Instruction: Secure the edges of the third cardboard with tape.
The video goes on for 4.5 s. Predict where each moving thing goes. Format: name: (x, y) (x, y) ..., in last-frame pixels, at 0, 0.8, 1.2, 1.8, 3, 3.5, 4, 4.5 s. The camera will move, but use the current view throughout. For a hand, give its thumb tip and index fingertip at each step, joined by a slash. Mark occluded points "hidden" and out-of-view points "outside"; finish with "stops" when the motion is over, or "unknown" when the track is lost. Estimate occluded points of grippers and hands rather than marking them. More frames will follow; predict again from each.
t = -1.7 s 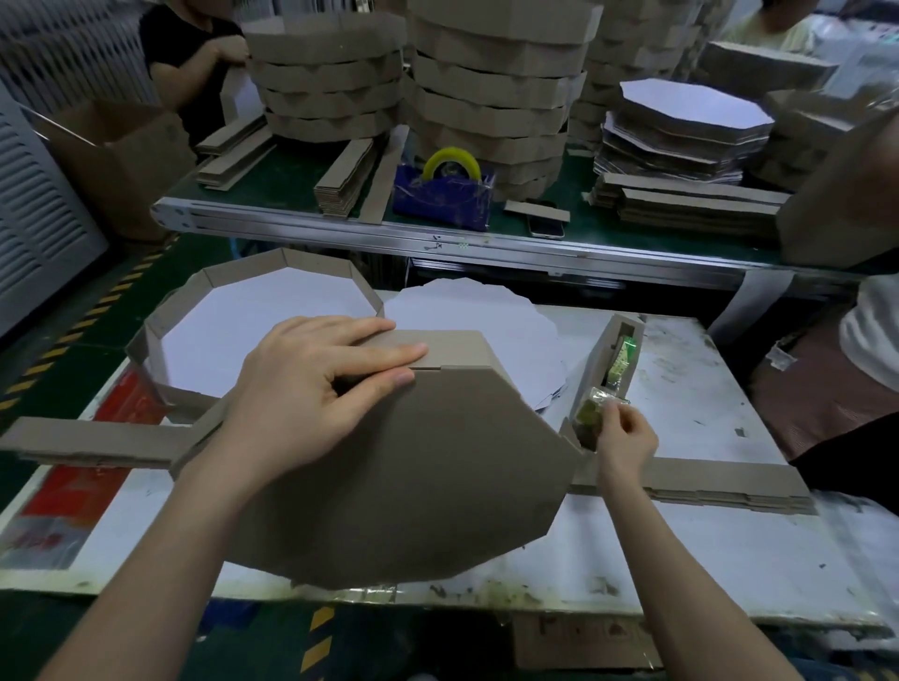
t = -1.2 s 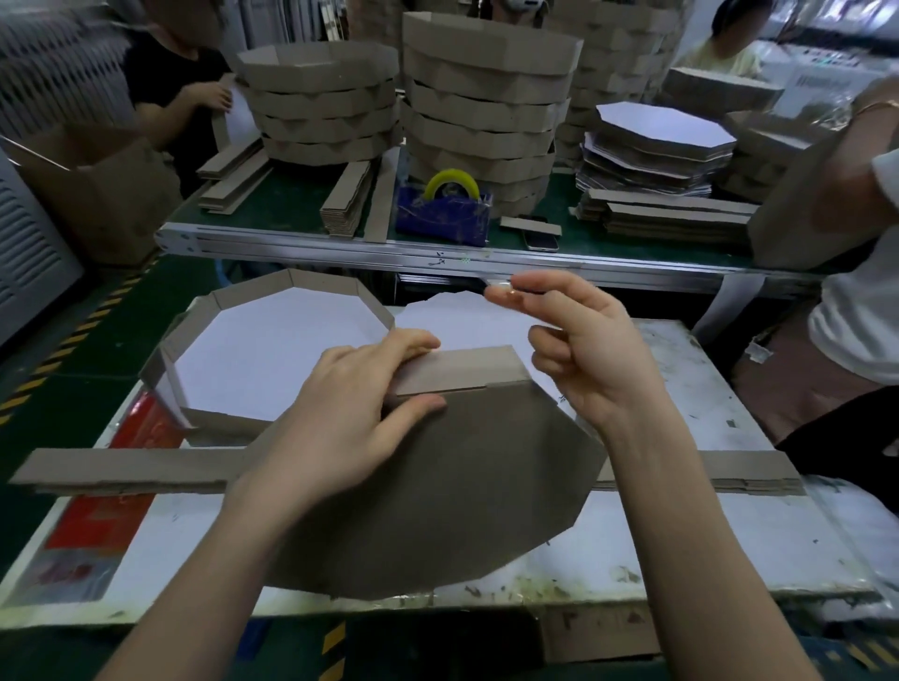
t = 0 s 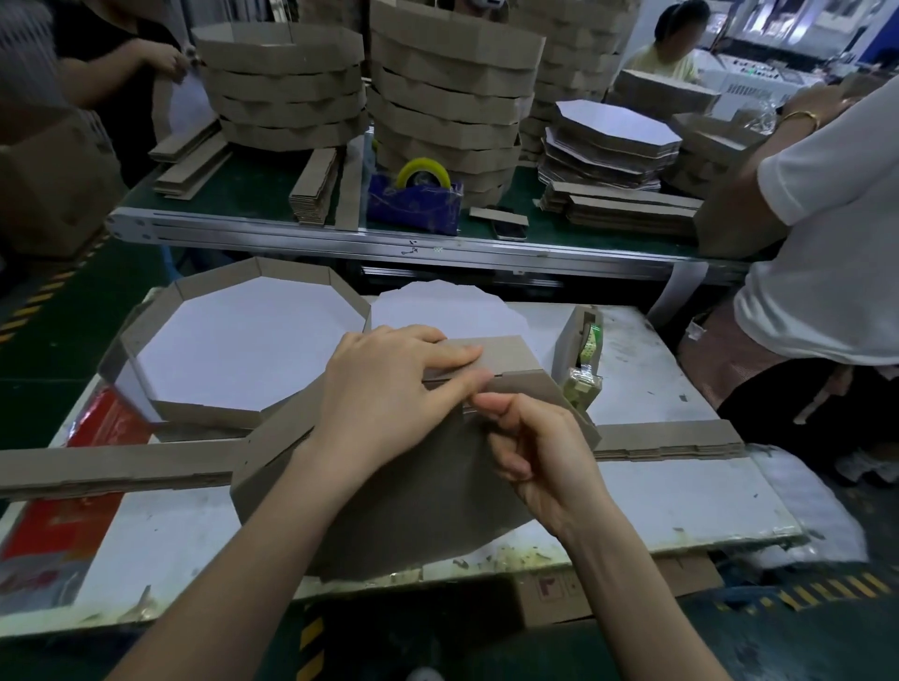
polygonal cardboard tray: (414, 475) (433, 450) (463, 440) (465, 431) (438, 440) (390, 454) (401, 458) (384, 467)
grey tape dispenser: (580, 357) (585, 353) (583, 359) (587, 356) (584, 324) stops
piece of clear tape: hidden hidden hidden (575, 378) (505, 287) (456, 280) (412, 315) (412, 306)
left hand: (489, 361)/(483, 343) (461, 388)/(454, 332) (470, 389)/(466, 333) (476, 382)/(470, 326) (440, 388)/(432, 305) (482, 411)/(472, 268) (390, 409)/(363, 297) (407, 400)/(423, 352)
right hand: (495, 418)/(465, 401) (587, 369)/(583, 363) (585, 381)/(588, 380) (587, 372)/(580, 374) (515, 313)/(496, 282) (466, 339)/(446, 279) (420, 352)/(407, 313) (432, 355)/(404, 300)

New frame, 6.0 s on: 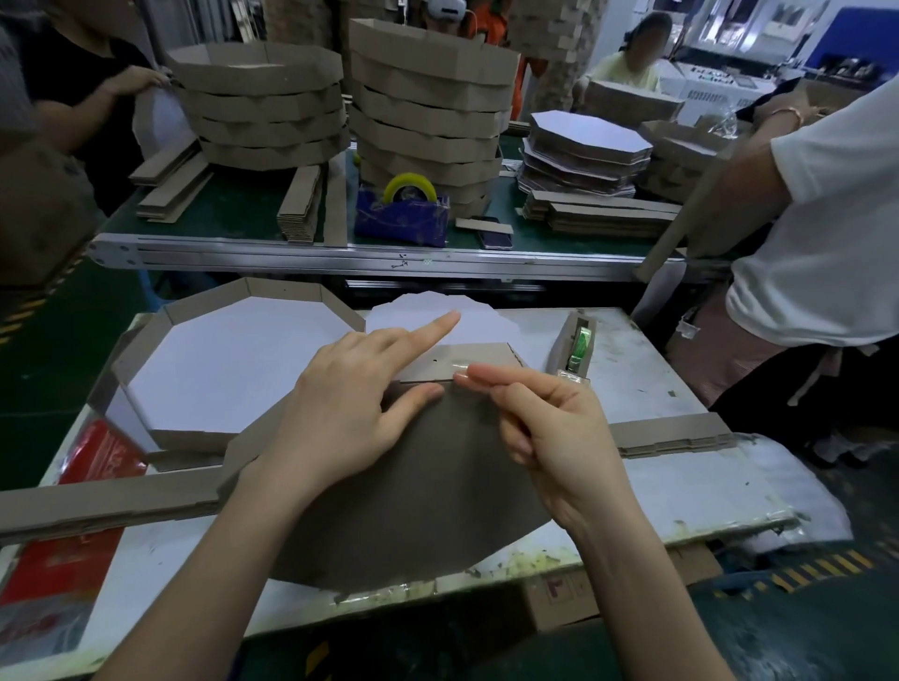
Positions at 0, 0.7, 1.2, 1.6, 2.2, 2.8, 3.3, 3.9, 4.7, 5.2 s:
polygonal cardboard tray: (407, 475) (407, 477) (407, 473) (413, 462) (438, 457) (462, 444) (465, 442) (466, 450) (455, 467) (442, 471)
grey tape dispenser: (573, 351) (573, 351) (573, 351) (573, 351) (577, 358) (578, 359) (585, 357) (615, 344) stops
piece of clear tape: (459, 369) (467, 380) (461, 390) hidden hidden hidden hidden hidden hidden hidden
piece of clear tape: hidden hidden hidden hidden hidden hidden (568, 386) (540, 335) (496, 323) (503, 349)
left hand: (436, 383)/(447, 303) (437, 380)/(462, 353) (456, 378)/(486, 360) (461, 376)/(459, 339) (522, 385)/(493, 330) (520, 372)/(490, 333) (530, 372)/(497, 330) (536, 379)/(503, 316) (528, 404)/(474, 327) (531, 397)/(506, 348)
right hand: (490, 390)/(464, 376) (488, 414)/(465, 414) (489, 426)/(458, 417) (525, 445)/(501, 450) (573, 359)/(567, 353) (568, 369)/(569, 370) (561, 392)/(553, 406) (545, 333)/(535, 330) (506, 336)/(482, 304) (504, 344)/(487, 344)

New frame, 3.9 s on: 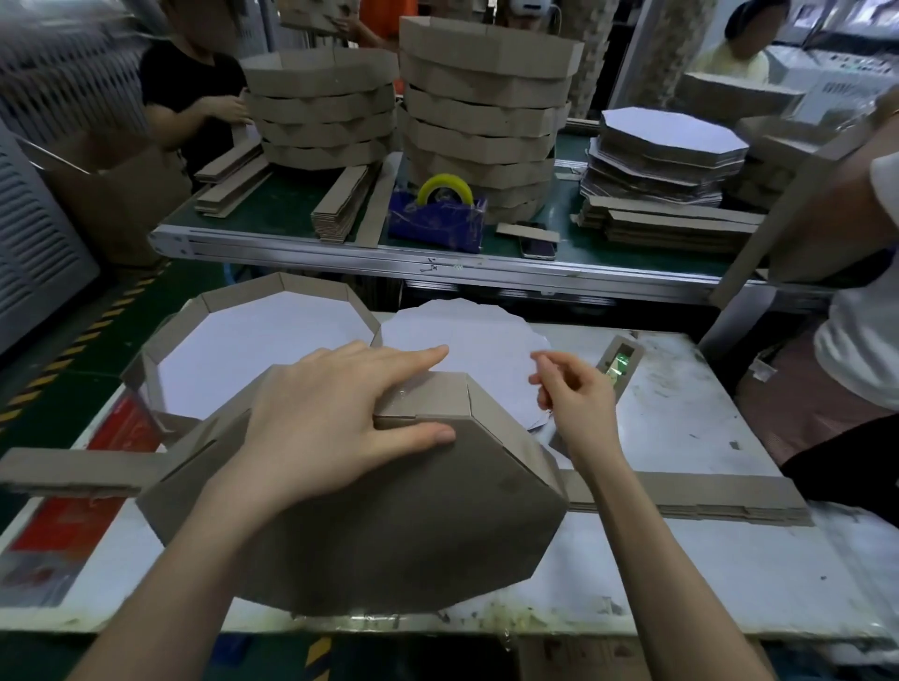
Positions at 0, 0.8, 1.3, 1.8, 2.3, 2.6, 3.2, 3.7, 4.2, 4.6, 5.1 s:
polygonal cardboard tray: (365, 498) (341, 518) (349, 516) (353, 519) (364, 514) (363, 511) (381, 483) (381, 479) (369, 484) (366, 480) (355, 485)
grey tape dispenser: (612, 376) (612, 376) (612, 376) (612, 376) (612, 376) (601, 393) (601, 389) (601, 393) (599, 392) (599, 394) (606, 377)
piece of clear tape: (537, 362) (458, 346) (459, 378) (458, 404) (483, 419) hidden hidden hidden hidden hidden hidden
piece of clear tape: hidden hidden hidden hidden hidden hidden hidden hidden (606, 415) (609, 426) (559, 373)
left hand: (459, 426)/(456, 340) (447, 455)/(401, 352) (444, 448)/(455, 378) (459, 471)/(460, 389) (464, 462)/(476, 381) (447, 446)/(464, 375) (460, 422)/(475, 363) (468, 409)/(474, 353) (460, 411)/(469, 349) (458, 407)/(466, 348) (450, 406)/(447, 336)
right hand: (543, 360)/(531, 355) (463, 363)/(447, 322) (459, 372)/(442, 370) (460, 392)/(483, 435) (492, 423)/(479, 428) (569, 402)/(602, 406) (562, 406)/(595, 413) (589, 407)/(602, 414) (619, 421)/(601, 424) (606, 437)/(602, 446) (556, 374)/(553, 353)

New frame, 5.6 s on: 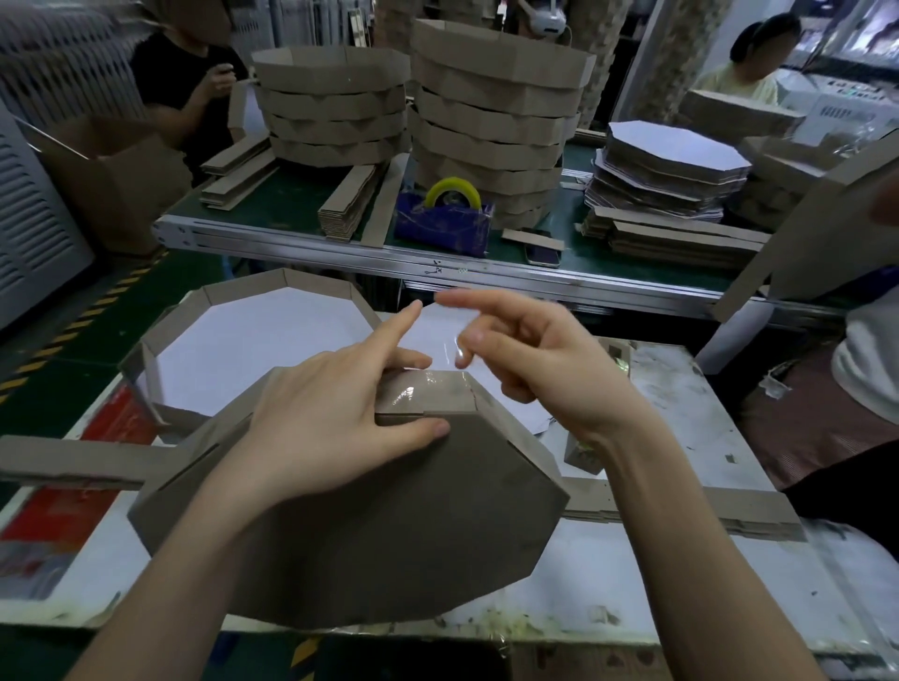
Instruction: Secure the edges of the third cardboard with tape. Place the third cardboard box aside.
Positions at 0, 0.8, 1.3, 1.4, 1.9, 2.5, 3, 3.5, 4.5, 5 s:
polygonal cardboard tray: (354, 498) (353, 505) (362, 495) (368, 489) (429, 361) (303, 274) (249, 306) (236, 305) (253, 316) (254, 322)
piece of clear tape: (448, 337) (461, 384) (476, 393) (480, 396) hidden hidden hidden hidden hidden hidden
left hand: (465, 423)/(430, 281) (449, 424)/(472, 391) (457, 432)/(482, 399) (452, 420)/(482, 399) (356, 242)/(403, 166) (264, 349)/(267, 321) (199, 392)/(213, 399) (229, 355)/(241, 356) (212, 317)/(213, 302) (166, 354)/(146, 349)
right hand: (467, 331)/(440, 295) (472, 381)/(458, 378) (479, 408)/(471, 416) (480, 407)/(465, 422) (429, 212)/(413, 239) (288, 350)/(287, 320) (278, 456)/(268, 426) (356, 329)/(378, 312) (373, 334)/(371, 348) (372, 340)/(372, 346)

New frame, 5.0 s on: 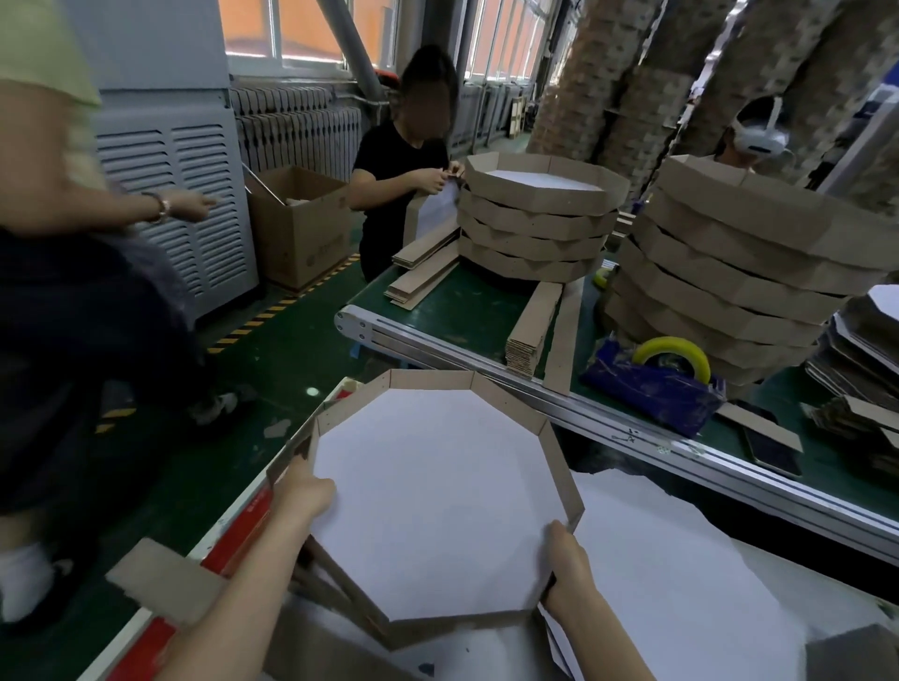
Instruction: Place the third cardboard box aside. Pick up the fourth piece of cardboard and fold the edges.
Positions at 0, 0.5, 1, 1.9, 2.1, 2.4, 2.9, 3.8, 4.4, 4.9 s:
polygonal cardboard tray: (435, 498) (428, 493) (404, 476) (392, 469) (391, 472) (395, 474) (387, 468) (395, 483) stops
flat polygonal cardboard sheet: (674, 590) (674, 590) (674, 590) (674, 590) (674, 590) (674, 590) (674, 590) (659, 627) (700, 523) outside
left hand: (321, 484)/(300, 464) (303, 485)/(306, 463) (281, 477)/(284, 455) (263, 462)/(273, 449) (267, 462)/(266, 452) (267, 463)/(266, 449) (433, 607)/(453, 543) (518, 595)/(533, 593) (700, 643)/(731, 544) outside
right hand: (547, 529)/(539, 528) (546, 514)/(541, 514) (517, 500)/(515, 497) (507, 497)/(501, 502) (507, 501)/(504, 506) (507, 509)/(500, 513) (500, 492)/(486, 506) outside/(595, 636) (808, 632)/(774, 571) outside

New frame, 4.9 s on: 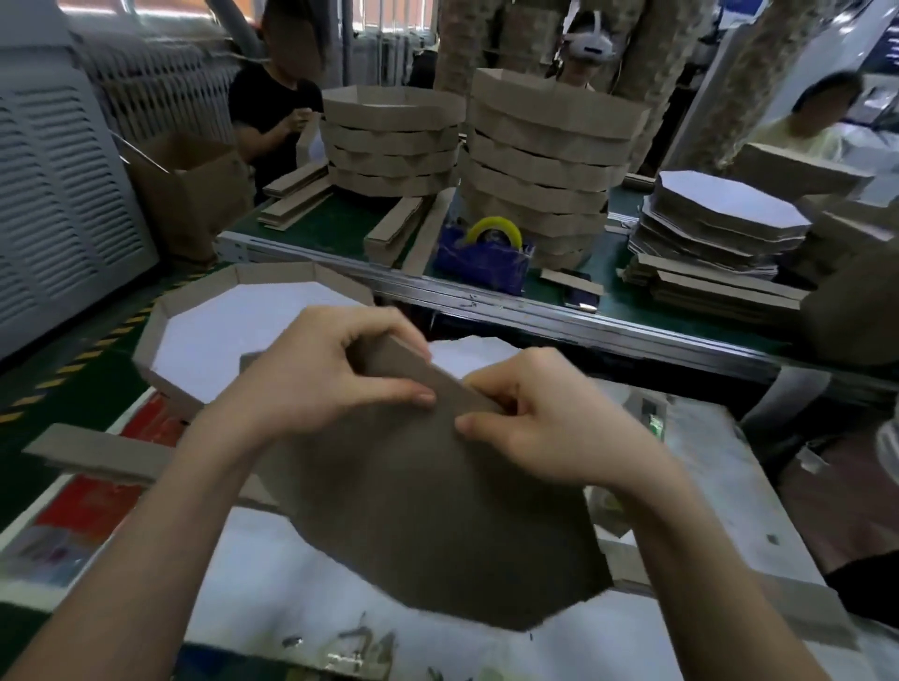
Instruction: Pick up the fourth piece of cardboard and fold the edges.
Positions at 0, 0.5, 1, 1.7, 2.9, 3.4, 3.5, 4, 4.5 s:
flat polygonal cardboard sheet: (428, 484) (410, 613) (374, 560) (412, 549) (466, 501) (440, 530) (421, 531) (317, 502) (310, 520)
long creased cardboard strip: (427, 518) (427, 518) (411, 519) (400, 472) (527, 381) (497, 401) (489, 399) (523, 420) (513, 442)
left hand: (434, 392)/(439, 352) (332, 516)/(343, 498) (322, 520)/(334, 498) (352, 487)/(358, 472) (467, 439)/(466, 329) (483, 452)/(495, 357) (458, 455)/(463, 346) (345, 434)/(305, 369) (354, 453)/(316, 363)
right hand: (455, 417)/(441, 431) (351, 441)/(366, 456) (352, 509)/(360, 493) (327, 444)/(346, 432) (506, 322)/(492, 320) (340, 322)/(348, 324) (365, 304)/(364, 305) (426, 368)/(421, 364) (415, 392)/(413, 389)

